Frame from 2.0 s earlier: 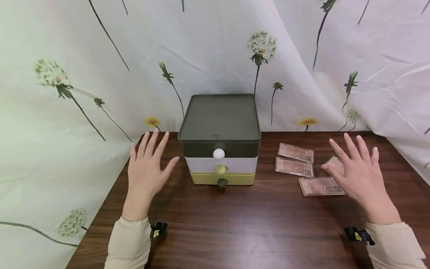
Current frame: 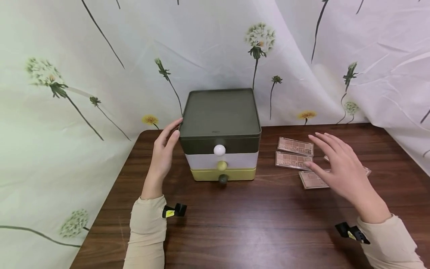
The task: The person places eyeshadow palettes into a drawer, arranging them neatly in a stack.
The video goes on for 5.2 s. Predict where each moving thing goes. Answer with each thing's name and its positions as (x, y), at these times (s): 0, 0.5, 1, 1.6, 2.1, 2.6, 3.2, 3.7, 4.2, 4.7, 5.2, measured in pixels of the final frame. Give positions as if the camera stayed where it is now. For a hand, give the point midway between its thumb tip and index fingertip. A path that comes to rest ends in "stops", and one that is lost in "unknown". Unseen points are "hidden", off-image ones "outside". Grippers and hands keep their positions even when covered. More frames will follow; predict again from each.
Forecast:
dark green drawer with white knob: (220, 146) (220, 146) (220, 146) (220, 146) (220, 147) (220, 148) (219, 153) (220, 157) (220, 161) (220, 164) (220, 165)
right hand: (297, 150) (275, 150) (235, 156) (212, 154) (210, 153) (210, 157) (210, 168) (211, 178) (211, 186) (212, 192) (211, 194)

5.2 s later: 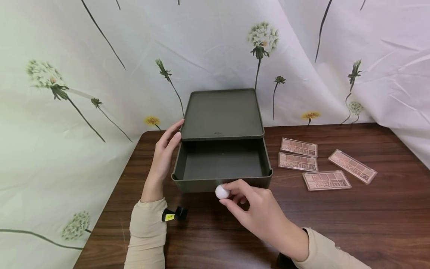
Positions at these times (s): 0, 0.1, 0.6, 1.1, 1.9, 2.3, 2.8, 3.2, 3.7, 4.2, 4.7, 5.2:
eyeshadow palette in clear case: (327, 180) (327, 180) (327, 180) (327, 180) (327, 180) (327, 180) (325, 181) (327, 182) (325, 179) (323, 172) (316, 161) (290, 154)
right hand: (213, 195) (213, 195) (226, 200) (273, 199) (312, 183) (314, 181) (309, 183) (310, 184) (310, 181) (308, 175) (302, 165) (277, 158)

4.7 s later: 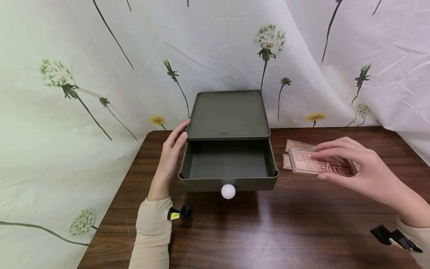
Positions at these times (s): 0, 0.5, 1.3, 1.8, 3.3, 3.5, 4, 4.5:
eyeshadow palette in clear case: (322, 163) (298, 155) (240, 155) (228, 163) (229, 168) stops
right hand: (308, 167) (283, 159) (225, 161) (214, 167) (230, 163) (248, 158) (298, 153) (328, 158)

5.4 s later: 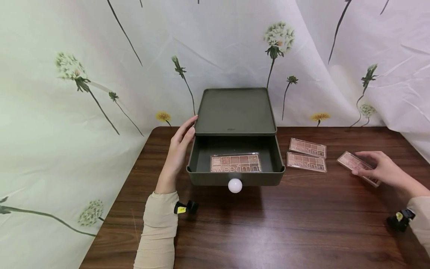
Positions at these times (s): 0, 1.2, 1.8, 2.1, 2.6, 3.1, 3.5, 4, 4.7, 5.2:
eyeshadow palette in clear case: (361, 169) (359, 166) (355, 162) (352, 159) (332, 151) (300, 149) (268, 151) (238, 149) (231, 155) (232, 155)
right hand: (345, 163) (342, 161) (339, 157) (332, 156) (317, 153) (284, 153) (252, 157) (224, 155) (217, 157) (220, 158)

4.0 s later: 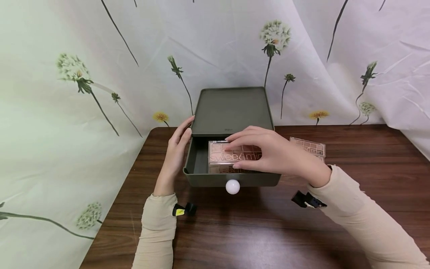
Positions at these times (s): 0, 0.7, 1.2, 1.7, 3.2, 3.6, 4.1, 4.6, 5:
eyeshadow palette in clear case: (306, 162) (306, 162) (306, 162) (306, 162) (306, 162) (306, 162) (303, 161) (306, 158) (310, 152)
right hand: (222, 160) (215, 162) (218, 163) (243, 155) (299, 156) (294, 158) (291, 162) (293, 157) (297, 154)

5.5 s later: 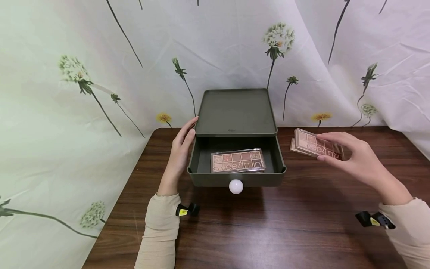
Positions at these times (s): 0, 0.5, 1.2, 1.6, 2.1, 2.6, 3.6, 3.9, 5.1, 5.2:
eyeshadow palette in clear case: (319, 146) (308, 147) (272, 151) (253, 153) (239, 156) stops
right hand: (310, 148) (299, 149) (260, 152) (242, 157) (227, 160) (226, 163) (264, 145) (282, 143) (298, 144) (298, 144)

